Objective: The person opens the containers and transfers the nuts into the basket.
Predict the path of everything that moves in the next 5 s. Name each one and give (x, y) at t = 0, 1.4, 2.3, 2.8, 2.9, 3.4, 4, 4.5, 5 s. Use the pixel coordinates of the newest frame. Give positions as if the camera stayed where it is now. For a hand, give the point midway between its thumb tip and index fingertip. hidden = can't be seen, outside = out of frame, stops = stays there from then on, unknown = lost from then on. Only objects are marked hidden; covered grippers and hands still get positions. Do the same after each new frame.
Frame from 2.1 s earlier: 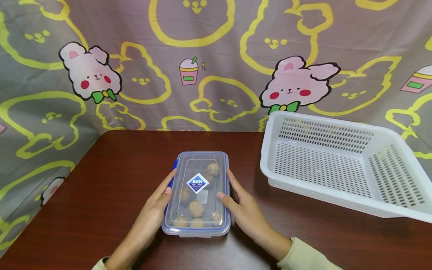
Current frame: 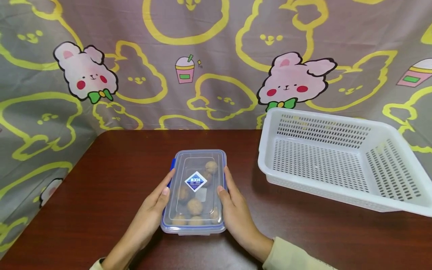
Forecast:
clear plastic lid with blue seal: (195, 189) (196, 190) (196, 189) (197, 188) (197, 188) (196, 185) (187, 184) (181, 177) (162, 163)
left hand: (172, 178) (168, 181) (173, 182) (172, 183) (172, 182) (170, 178) (158, 179) (148, 177) (129, 174)
right hand: (222, 177) (222, 177) (223, 178) (223, 178) (222, 178) (225, 173) (218, 168) (213, 167) (203, 162)

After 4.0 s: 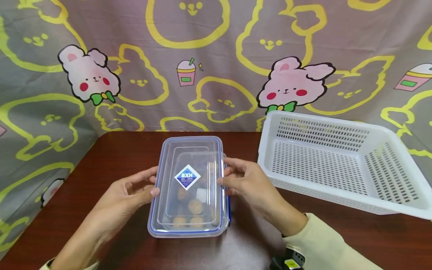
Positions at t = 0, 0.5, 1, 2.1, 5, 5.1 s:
clear plastic lid with blue seal: (188, 184) (181, 178) (163, 164) (137, 177) (121, 194) (121, 194)
left hand: (159, 179) (149, 177) (130, 174) (112, 180) (86, 185) (86, 184)
right hand: (219, 170) (214, 168) (204, 163) (182, 168) (133, 186) (134, 184)

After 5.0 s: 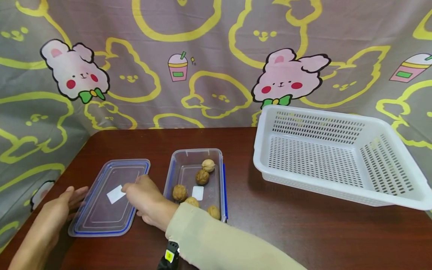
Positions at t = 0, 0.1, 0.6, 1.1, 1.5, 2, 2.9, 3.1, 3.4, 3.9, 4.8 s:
brown walnut: (180, 193) (180, 193) (180, 193) (180, 193) (180, 193) (180, 193) (179, 193) (178, 193) (178, 191) (178, 189) (198, 166)
left hand: (76, 187) (75, 186) (88, 176) (136, 184) (162, 192) (172, 201) stops
right hand: (125, 188) (126, 185) (130, 176) (157, 176) (174, 180) (178, 185) (175, 192) (175, 193) (175, 193) (173, 192) (192, 167)

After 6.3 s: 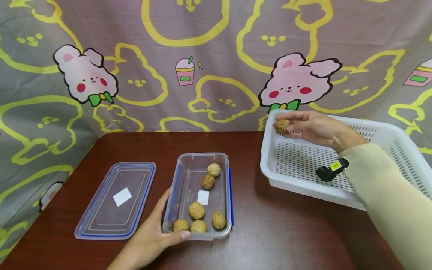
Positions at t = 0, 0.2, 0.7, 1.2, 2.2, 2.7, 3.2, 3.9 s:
brown walnut: (283, 127) (281, 129) (285, 136) (284, 147) stops
right hand: (281, 123) (280, 126) (284, 135) (281, 146) (282, 147) (282, 135) (285, 122) (251, 136)

